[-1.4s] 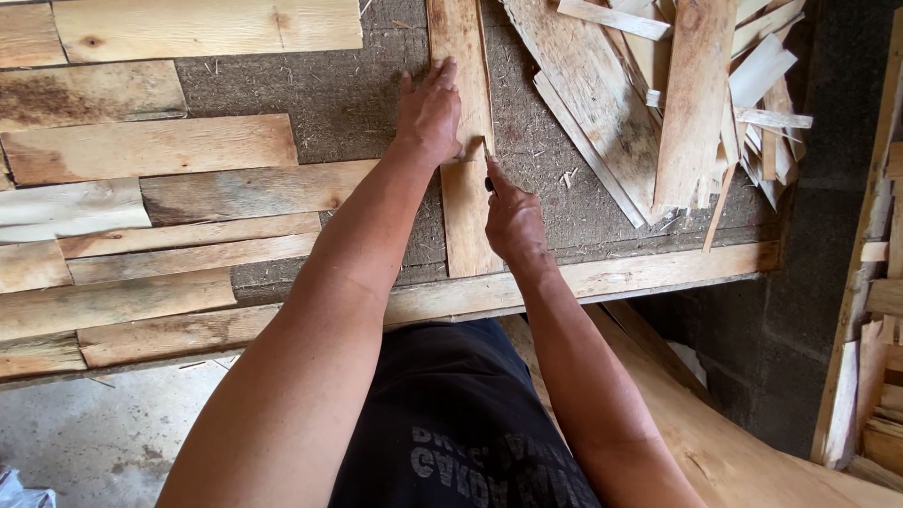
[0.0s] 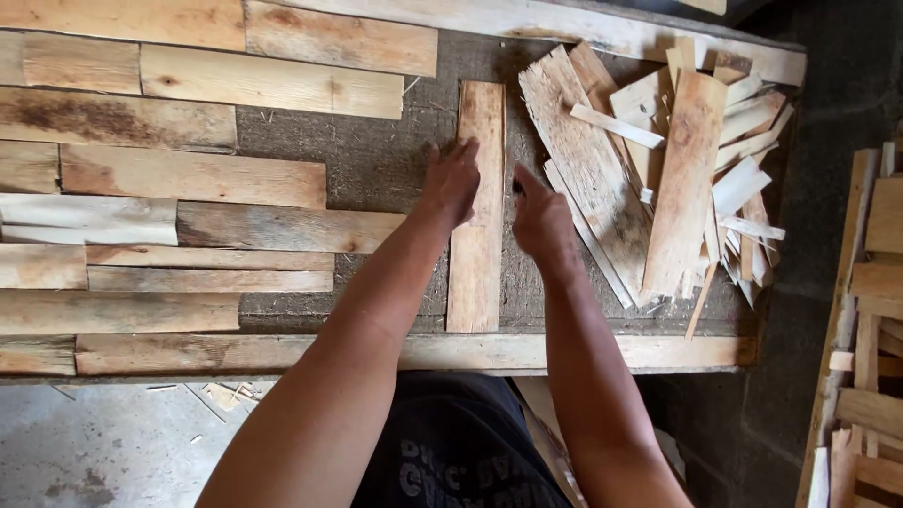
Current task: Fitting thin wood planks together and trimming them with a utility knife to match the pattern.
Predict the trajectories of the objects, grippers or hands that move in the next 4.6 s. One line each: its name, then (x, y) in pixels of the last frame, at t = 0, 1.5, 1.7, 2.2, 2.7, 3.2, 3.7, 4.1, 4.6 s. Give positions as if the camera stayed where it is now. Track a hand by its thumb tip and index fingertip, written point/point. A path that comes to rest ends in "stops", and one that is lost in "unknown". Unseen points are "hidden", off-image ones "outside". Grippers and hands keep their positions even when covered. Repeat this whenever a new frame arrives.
red utility knife: (518, 183) (500, 149) (500, 187) (497, 246) (532, 216) (541, 195) (532, 208) stops
long pale wood plank: (477, 206) (474, 198) (477, 197) (478, 201) (485, 208) (491, 200) (475, 139) (478, 111) (481, 106)
left hand: (467, 208)/(466, 176) (460, 203)/(465, 181) (466, 199)/(489, 156) (457, 197)/(461, 184) (478, 210)/(472, 179) (471, 204)/(456, 198) (462, 146)/(450, 140) (467, 111)/(453, 106) (468, 112)/(453, 105)
right hand: (522, 193)/(519, 164) (508, 155)/(504, 131) (507, 199)/(504, 174) (505, 269)/(500, 236) (503, 247)/(512, 222) (492, 219)/(515, 195) (492, 240)/(507, 210) (471, 260)/(505, 212) (484, 238)/(507, 206)

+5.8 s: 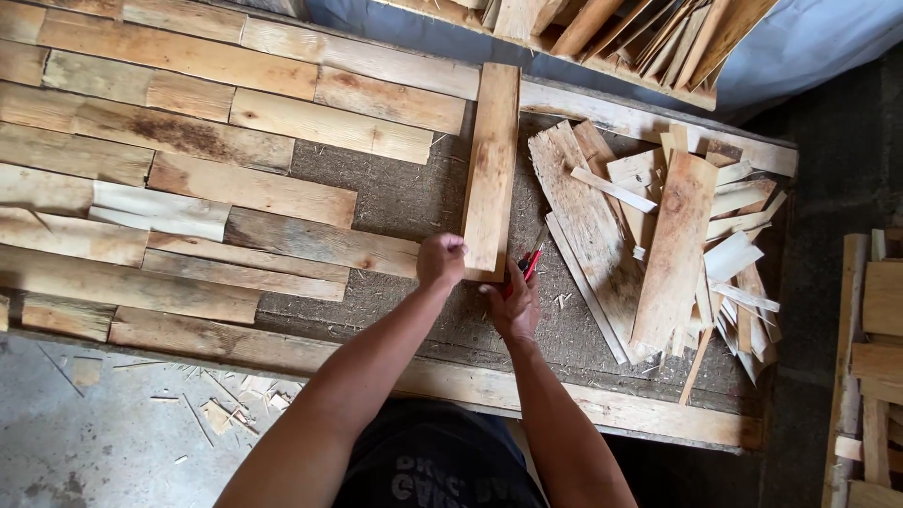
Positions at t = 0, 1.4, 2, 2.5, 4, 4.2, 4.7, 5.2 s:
left hand: (466, 247)/(464, 243) (464, 268)/(461, 268) (463, 262)/(462, 261) (466, 260)/(462, 259) (468, 255)/(465, 251) stops

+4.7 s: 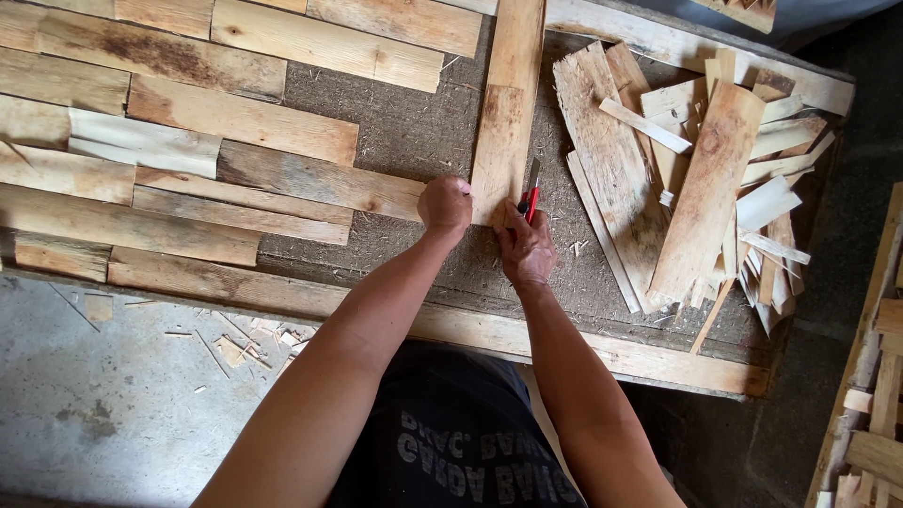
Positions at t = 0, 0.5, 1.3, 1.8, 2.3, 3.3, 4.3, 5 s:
red utility knife: (531, 200) (530, 201) (530, 199) (529, 198) (529, 198) (542, 183) (520, 129) (521, 144)
left hand: (470, 196)/(470, 192) (468, 194)/(469, 191) (470, 196)/(470, 192) (473, 196)/(469, 190) (468, 166)/(482, 153) (496, 161)/(498, 145) (479, 170)/(498, 149) (484, 163)/(515, 120)
right hand: (497, 229)/(509, 203) (494, 229)/(510, 202) (495, 229)/(507, 205) (494, 227)/(507, 202) (495, 227)/(506, 205) (526, 203)/(517, 193) (518, 161)/(533, 119) (526, 161)/(528, 137)

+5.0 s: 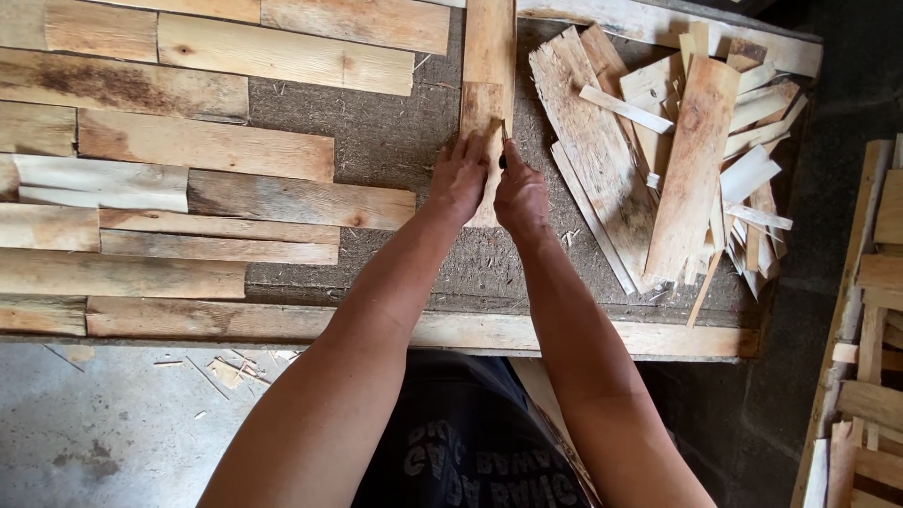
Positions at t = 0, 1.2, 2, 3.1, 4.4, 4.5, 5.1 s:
red utility knife: (504, 152) (507, 179) (507, 210) (502, 248) (510, 122) (509, 127) (507, 161)
left hand: (468, 176)/(496, 129) (463, 175)/(501, 142) (493, 181)/(491, 151) (467, 179)/(492, 147) (471, 198)/(485, 149) (473, 196)/(488, 146) (475, 179)/(495, 126)
right hand: (511, 170)/(510, 143) (516, 198)/(514, 172) (515, 227)/(515, 201) (516, 271)/(511, 236) (517, 142)/(519, 113) (516, 143)/(518, 115) (514, 183)/(513, 153)

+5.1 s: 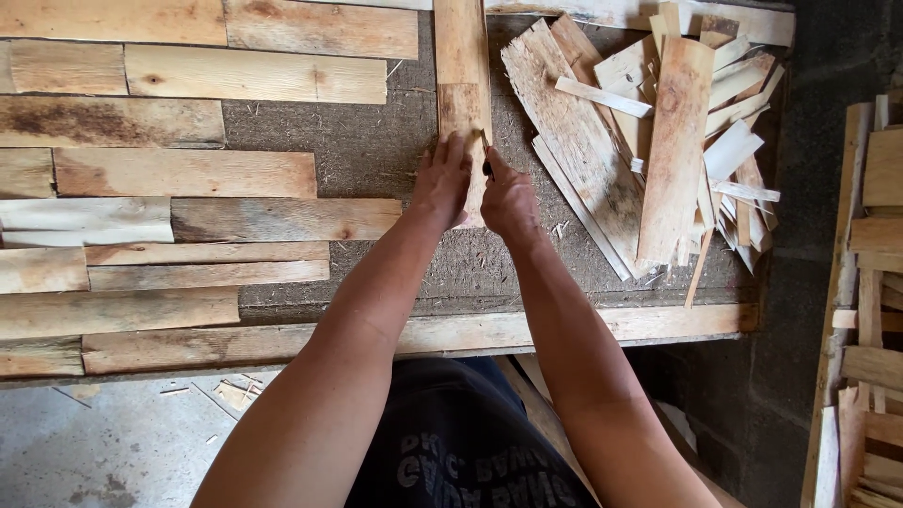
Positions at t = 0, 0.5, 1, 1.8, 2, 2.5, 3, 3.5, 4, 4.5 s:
red utility knife: (487, 158) (488, 193) (491, 229) (508, 231) (497, 181) (487, 113) (484, 116) (486, 174) (508, 236) (541, 192)
long narrow wood strip: hidden hidden hidden hidden hidden hidden hidden (485, 91) (499, 111) (493, 98)
left hand: (458, 179)/(472, 124) (448, 194)/(472, 151) (483, 203)/(468, 151) (456, 207)/(469, 148) (456, 207)/(470, 145) (460, 218)/(464, 150) (460, 214)/(466, 146) (452, 201)/(475, 140) (449, 209)/(467, 147) (450, 211)/(463, 146)
right hand: (496, 179)/(493, 149) (498, 213)/(495, 186) (500, 250)/(499, 224) (518, 244)/(519, 216) (505, 198)/(504, 170) (495, 137)/(496, 101) (498, 140)/(494, 106) (499, 186)/(492, 168) (517, 260)/(512, 233) (504, 208)/(516, 202)

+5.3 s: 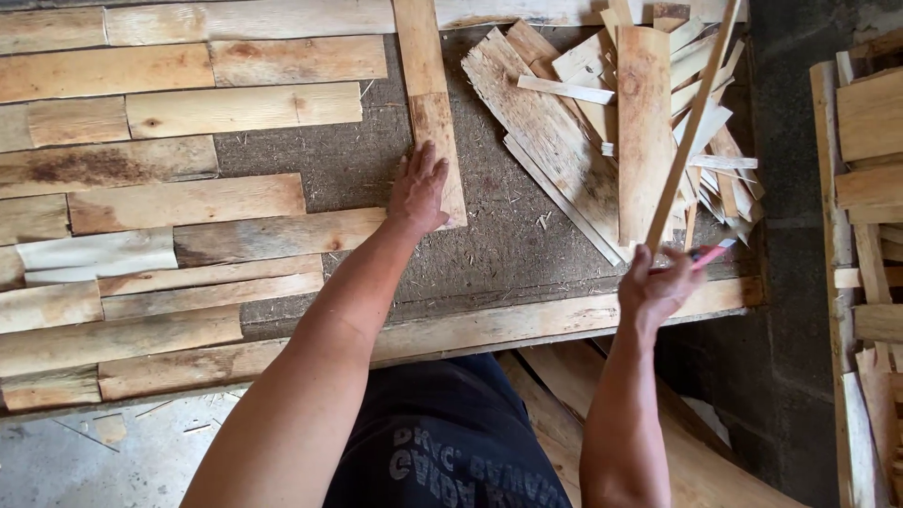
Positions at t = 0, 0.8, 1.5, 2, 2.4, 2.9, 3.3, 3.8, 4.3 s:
red utility knife: (710, 255) (487, 201) (493, 222) (477, 243) (510, 210) (692, 193) (657, 193) (506, 212) (479, 312)
long pale wood plank: (426, 90) (430, 94) (444, 96) (435, 95) (416, 107) (432, 89) (321, 109) (220, 178) (254, 170)
short stained wood plank: (440, 158) (441, 169) (457, 166) (447, 163) (459, 169) (644, 154) (587, 167) stops
long narrow wood strip: (696, 120) (657, 161) stops
left hand: (448, 224)/(444, 157) (433, 233)/(415, 209) (472, 210)/(468, 203) (474, 209)/(454, 196) (452, 222)/(437, 210) (439, 262)/(432, 237) (390, 277)/(380, 255) (360, 271)/(347, 261) (392, 275)/(388, 265)
right hand: (646, 246)/(670, 252) (456, 230)/(469, 207) (474, 219)/(471, 242) (474, 223)/(467, 241) (499, 219)/(493, 232) (654, 188)/(645, 186) (628, 208)/(650, 190) (525, 245)/(514, 240) (422, 235)/(415, 222)

